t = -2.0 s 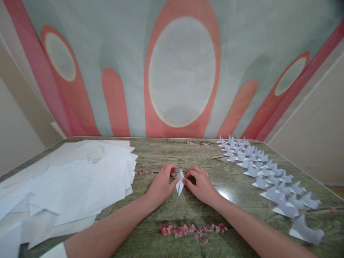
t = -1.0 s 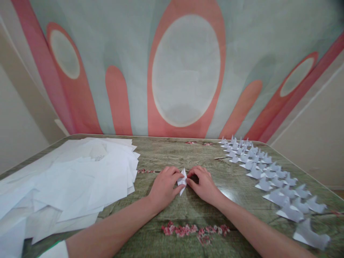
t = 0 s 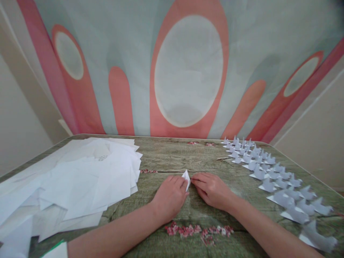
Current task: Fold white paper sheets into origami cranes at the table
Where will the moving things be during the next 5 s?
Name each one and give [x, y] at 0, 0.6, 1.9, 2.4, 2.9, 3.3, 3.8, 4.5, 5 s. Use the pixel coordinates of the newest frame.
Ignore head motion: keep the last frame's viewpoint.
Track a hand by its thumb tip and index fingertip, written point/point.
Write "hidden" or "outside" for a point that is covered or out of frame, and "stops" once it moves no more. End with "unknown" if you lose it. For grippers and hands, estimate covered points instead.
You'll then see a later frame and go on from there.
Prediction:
left hand: [188, 194]/[189, 185] [188, 196]/[189, 186] [185, 188]/[187, 187] [185, 188]/[186, 181] [185, 188]/[187, 183] [184, 188]/[186, 180] [183, 187]/[184, 179] [182, 192]/[186, 181] [185, 194]/[185, 183]
right hand: [198, 187]/[189, 184] [197, 188]/[188, 185] [194, 188]/[188, 186] [194, 187]/[187, 184] [192, 187]/[184, 182] [191, 187]/[184, 181] stops

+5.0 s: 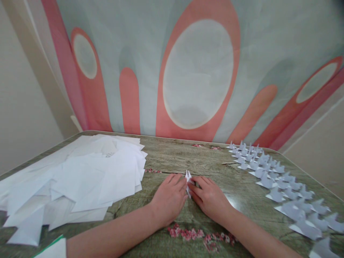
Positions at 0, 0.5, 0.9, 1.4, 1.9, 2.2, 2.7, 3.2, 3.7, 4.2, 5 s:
left hand: [189, 196]/[190, 185] [186, 196]/[189, 186] [185, 196]/[189, 186] [186, 196]/[189, 185] [185, 188]/[187, 189] [184, 186]/[184, 183] [183, 180]/[184, 170] [190, 180]/[188, 178] [187, 177]/[185, 178] stops
right hand: [192, 191]/[188, 186] [195, 195]/[188, 191] [195, 197]/[189, 197] [196, 183]/[195, 174] [190, 182]/[192, 179] [189, 180]/[192, 182] [187, 178]/[189, 178] [190, 179]/[188, 183] [190, 182]/[191, 187] [189, 182]/[192, 187] [190, 185]/[192, 189]

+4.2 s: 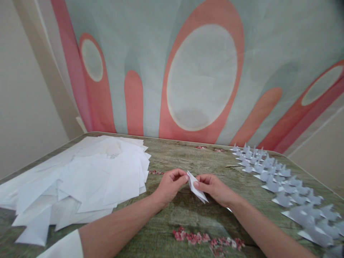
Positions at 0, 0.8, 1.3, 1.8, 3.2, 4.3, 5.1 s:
left hand: [191, 177]/[188, 181] [192, 179]/[189, 180] [190, 176]/[187, 178] [195, 182]/[188, 180] [187, 170]/[186, 177] [190, 178]/[189, 186] [190, 177]/[188, 185]

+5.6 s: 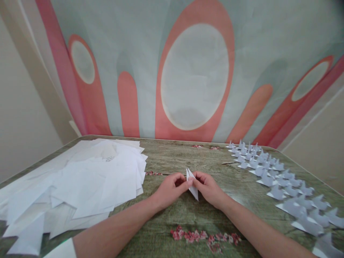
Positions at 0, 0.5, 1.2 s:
partly folded white paper crane: [192, 184] [188, 180] [186, 175]
right hand: [189, 179]/[190, 185] [189, 179]/[190, 185] [186, 185]/[189, 192]

